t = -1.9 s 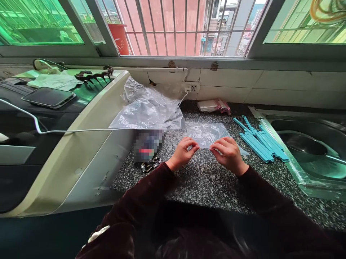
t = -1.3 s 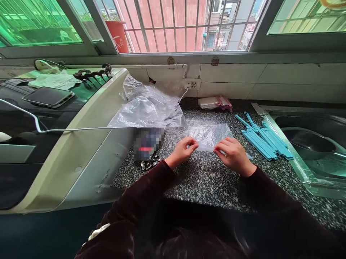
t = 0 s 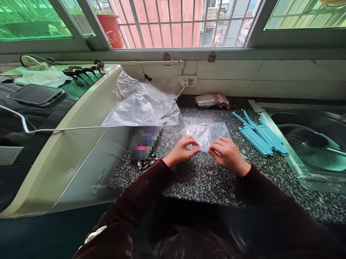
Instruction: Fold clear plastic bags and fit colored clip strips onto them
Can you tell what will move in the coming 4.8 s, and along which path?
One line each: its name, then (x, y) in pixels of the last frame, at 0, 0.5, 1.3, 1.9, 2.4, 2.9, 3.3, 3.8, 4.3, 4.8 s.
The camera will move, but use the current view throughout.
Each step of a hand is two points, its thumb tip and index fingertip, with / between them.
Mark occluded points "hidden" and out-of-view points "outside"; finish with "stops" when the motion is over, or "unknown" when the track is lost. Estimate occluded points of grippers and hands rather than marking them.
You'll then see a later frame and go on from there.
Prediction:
left hand: (201, 149)/(198, 149) (201, 146)/(195, 149) (198, 148)/(196, 150) (200, 148)/(198, 150) (196, 145)/(195, 148) stops
right hand: (208, 149)/(210, 152) (212, 146)/(213, 149) (212, 146)/(215, 150) (209, 147)/(212, 150) (217, 143)/(221, 147) (214, 145)/(217, 149) (217, 144)/(219, 146) (217, 144)/(219, 147) (216, 145)/(216, 146) (218, 141)/(220, 144)

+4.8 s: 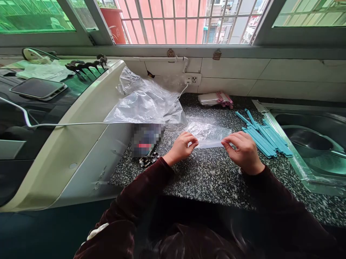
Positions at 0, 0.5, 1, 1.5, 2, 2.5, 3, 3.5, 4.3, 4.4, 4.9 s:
left hand: (197, 143)/(196, 146) (201, 145)/(200, 146) (199, 144)/(198, 146) (199, 144)/(199, 145) (195, 141)/(194, 144) (194, 142)/(194, 145) (192, 142)/(191, 144) (193, 137)/(189, 138) (194, 140)/(191, 141) stops
right hand: (222, 141)/(223, 144) (218, 144)/(220, 148) (221, 143)/(221, 145) (222, 142)/(221, 145) (226, 138)/(226, 142) (225, 138)/(225, 141) (224, 139)/(225, 142) (228, 136)/(229, 140) (221, 142)/(223, 144) (221, 141)/(224, 144) (225, 138)/(226, 142)

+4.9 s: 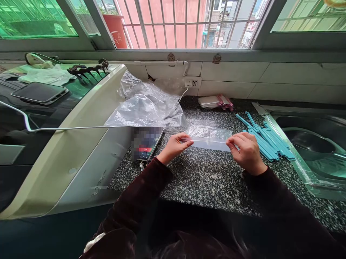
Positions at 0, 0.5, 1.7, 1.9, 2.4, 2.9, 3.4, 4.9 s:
clear plastic zip bag: (210, 138) (209, 138) (210, 136) (212, 134) (225, 131) (232, 128) (218, 131) (214, 149)
left hand: (195, 142)/(191, 143) (197, 142)/(193, 144) (199, 147)/(198, 145) (197, 144)/(195, 135) (183, 130)/(181, 131) (194, 137)/(190, 140) (188, 133)/(187, 134) (181, 138)/(186, 143)
right hand: (226, 141)/(228, 145) (222, 144)/(223, 144) (224, 144)/(224, 147) (235, 140)/(233, 143) (257, 134)/(258, 137) (261, 131)/(261, 133) (244, 133)/(245, 133) (231, 139)/(235, 137)

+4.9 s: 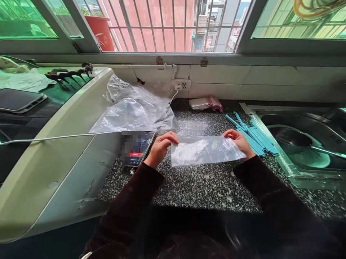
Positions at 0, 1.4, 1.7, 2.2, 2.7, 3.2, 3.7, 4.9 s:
clear plastic zip bag: (205, 150) (199, 153) (198, 153) (206, 144) (213, 141) (218, 139) (216, 141) (210, 140)
left hand: (172, 142)/(177, 146) (206, 140)/(202, 143) (206, 140)/(202, 143) (198, 136)/(195, 139) (194, 134)/(190, 136) (193, 134)/(187, 140) (192, 134)/(190, 132) (190, 137)/(190, 134)
right hand: (221, 140)/(225, 137) (227, 140)/(222, 135) (218, 141)/(218, 140) (229, 133)/(229, 135) (239, 128)/(239, 128) (250, 125)/(249, 126) (246, 132)/(245, 133) (227, 145)/(228, 146)

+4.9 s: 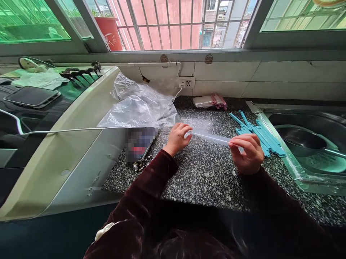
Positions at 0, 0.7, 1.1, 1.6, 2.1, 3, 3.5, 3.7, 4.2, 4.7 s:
clear plastic zip bag: (211, 138) (215, 144) (215, 145) (217, 147) (211, 146) (209, 145) (206, 146) stops
left hand: (191, 134)/(192, 132) (200, 147)/(200, 147) (210, 148)/(210, 147) (212, 152)/(209, 154) (213, 151)/(211, 150) (205, 141)/(203, 145) (206, 140)/(202, 143) (201, 135)/(197, 138) (199, 132)/(194, 137) (202, 136)/(197, 138)
right hand: (228, 143)/(228, 144) (227, 139)/(227, 140) (226, 140)/(226, 141) (227, 139)/(227, 140) (221, 143)/(220, 144) (218, 142)/(219, 146) (212, 148)/(215, 149) (215, 145)/(218, 145) (216, 144)/(218, 146) (219, 143)/(220, 146)

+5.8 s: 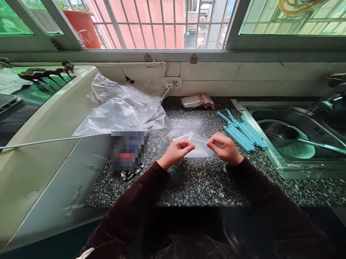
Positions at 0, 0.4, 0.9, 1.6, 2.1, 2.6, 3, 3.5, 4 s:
clear plastic zip bag: (198, 147) (197, 147) (193, 143) (191, 143) (192, 142) (191, 141) (189, 141) (189, 141) (189, 138)
blue clip strip: (225, 119) (225, 119) (225, 119) (215, 108) (210, 114) (210, 136) (212, 138) (210, 139) (213, 127)
left hand: (198, 147)/(193, 150) (194, 143)/(189, 148) (189, 139)/(185, 146) (189, 139)/(185, 145) (188, 139)/(184, 145) (188, 138)/(185, 144) (187, 137)/(184, 143) (186, 137)/(185, 141) (184, 135)/(184, 139)
right hand: (207, 143)/(208, 148) (220, 125)/(219, 125) (224, 119)/(231, 116) (216, 113)/(220, 110) (216, 119)/(213, 116) (203, 134)/(201, 133) (200, 134)/(199, 135) (212, 141)/(212, 136) (222, 132)/(222, 132)

